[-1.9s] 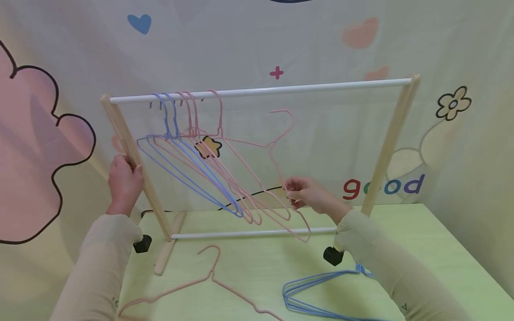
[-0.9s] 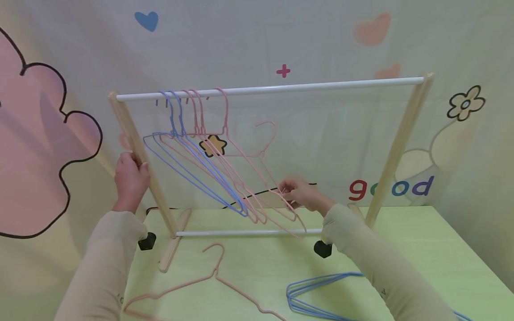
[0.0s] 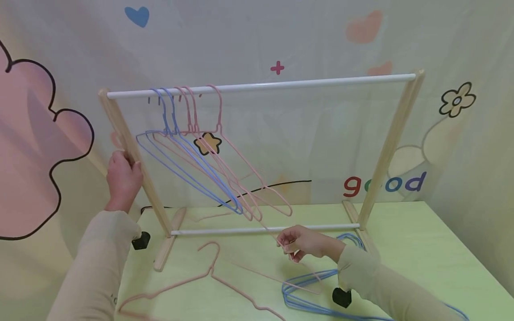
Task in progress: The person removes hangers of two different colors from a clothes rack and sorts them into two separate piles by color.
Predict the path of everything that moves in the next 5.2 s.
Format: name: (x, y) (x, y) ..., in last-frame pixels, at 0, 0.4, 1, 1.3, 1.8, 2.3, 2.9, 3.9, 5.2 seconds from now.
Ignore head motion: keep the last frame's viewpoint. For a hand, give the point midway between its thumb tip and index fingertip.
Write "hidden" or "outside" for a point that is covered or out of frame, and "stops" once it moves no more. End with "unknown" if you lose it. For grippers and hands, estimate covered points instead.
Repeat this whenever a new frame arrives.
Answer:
pink wire hanger: (251, 239) (228, 255) (210, 281) (206, 287) (206, 293) (204, 301) (203, 298) (199, 301) (199, 301)
right hand: (281, 243) (268, 261) (253, 280) (251, 284) (251, 288) (248, 293) (249, 292) (261, 275) (267, 168)

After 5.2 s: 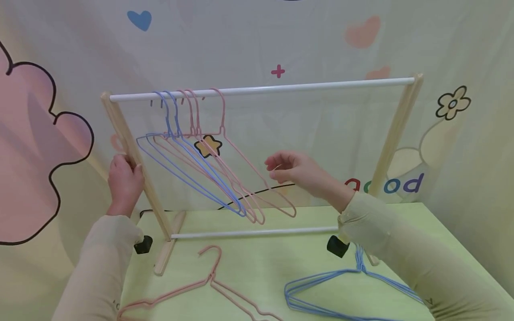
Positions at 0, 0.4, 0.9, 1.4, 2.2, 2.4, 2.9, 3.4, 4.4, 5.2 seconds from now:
pink wire hanger: (230, 161) (230, 161) (235, 154) (271, 150) (307, 207) (300, 219) (274, 244) (243, 267) (208, 298) (205, 302)
right hand: (270, 170) (258, 173) (264, 170) (306, 168) (347, 215) (342, 226) (314, 246) (286, 265) (255, 294) (253, 296)

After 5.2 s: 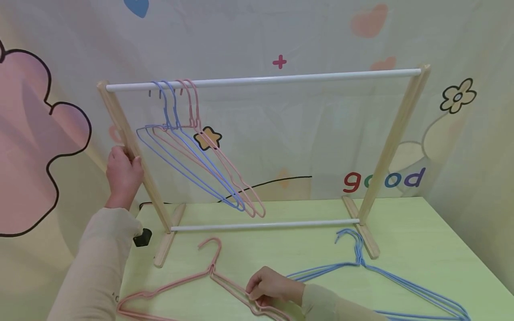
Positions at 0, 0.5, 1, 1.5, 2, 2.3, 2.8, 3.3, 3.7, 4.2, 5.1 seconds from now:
pink wire hanger: (208, 157) (208, 157) (208, 157) (208, 157) (209, 157) (212, 146) (237, 136) (277, 162) (276, 206) (250, 246) (206, 292)
right hand: (252, 288) (253, 282) (263, 231) (254, 172) (234, 166) (238, 158) (269, 152) (314, 177) (317, 210) (289, 242) (249, 284)

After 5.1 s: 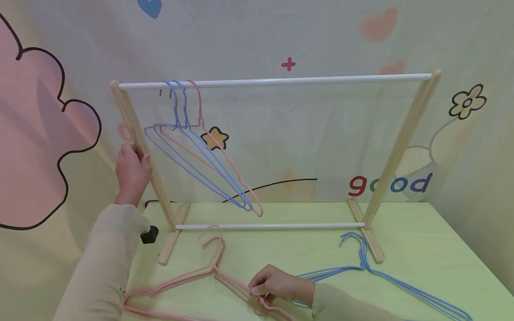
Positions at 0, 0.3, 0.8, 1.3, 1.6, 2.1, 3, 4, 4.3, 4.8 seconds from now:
pink wire hanger: (209, 156) (209, 156) (209, 156) (209, 156) (209, 156) (209, 156) (213, 151) (270, 152) (279, 169) (281, 210)
right hand: (253, 284) (251, 287) (253, 286) (259, 259) (269, 221) (255, 176) (243, 167) (318, 175) (329, 188) (328, 221)

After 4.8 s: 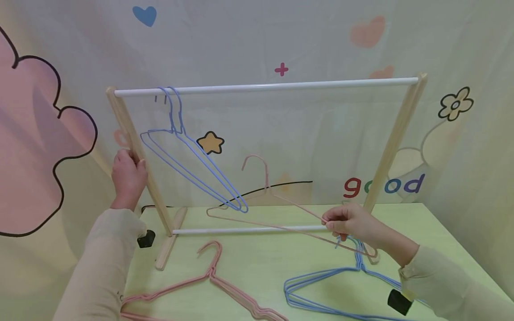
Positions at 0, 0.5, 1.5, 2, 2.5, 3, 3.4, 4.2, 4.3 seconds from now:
pink wire hanger: (275, 212) (261, 243) (207, 290) (203, 298) stops
right hand: (322, 222) (307, 246) (257, 286) (250, 298) (251, 297) (255, 292) (253, 285) (257, 252) (258, 248)

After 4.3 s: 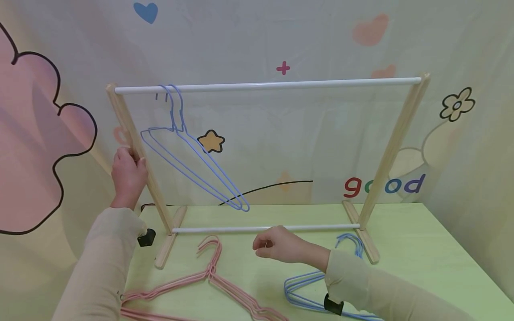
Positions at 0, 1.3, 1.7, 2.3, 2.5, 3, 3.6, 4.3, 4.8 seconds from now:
blue wire hanger: (194, 158) (194, 158) (194, 158) (194, 158) (195, 158) (197, 155) (211, 141) (260, 148) (283, 162)
right hand: (258, 247) (259, 194) (247, 180) (230, 174) (227, 173) (230, 172) (249, 166) (301, 174) (329, 186)

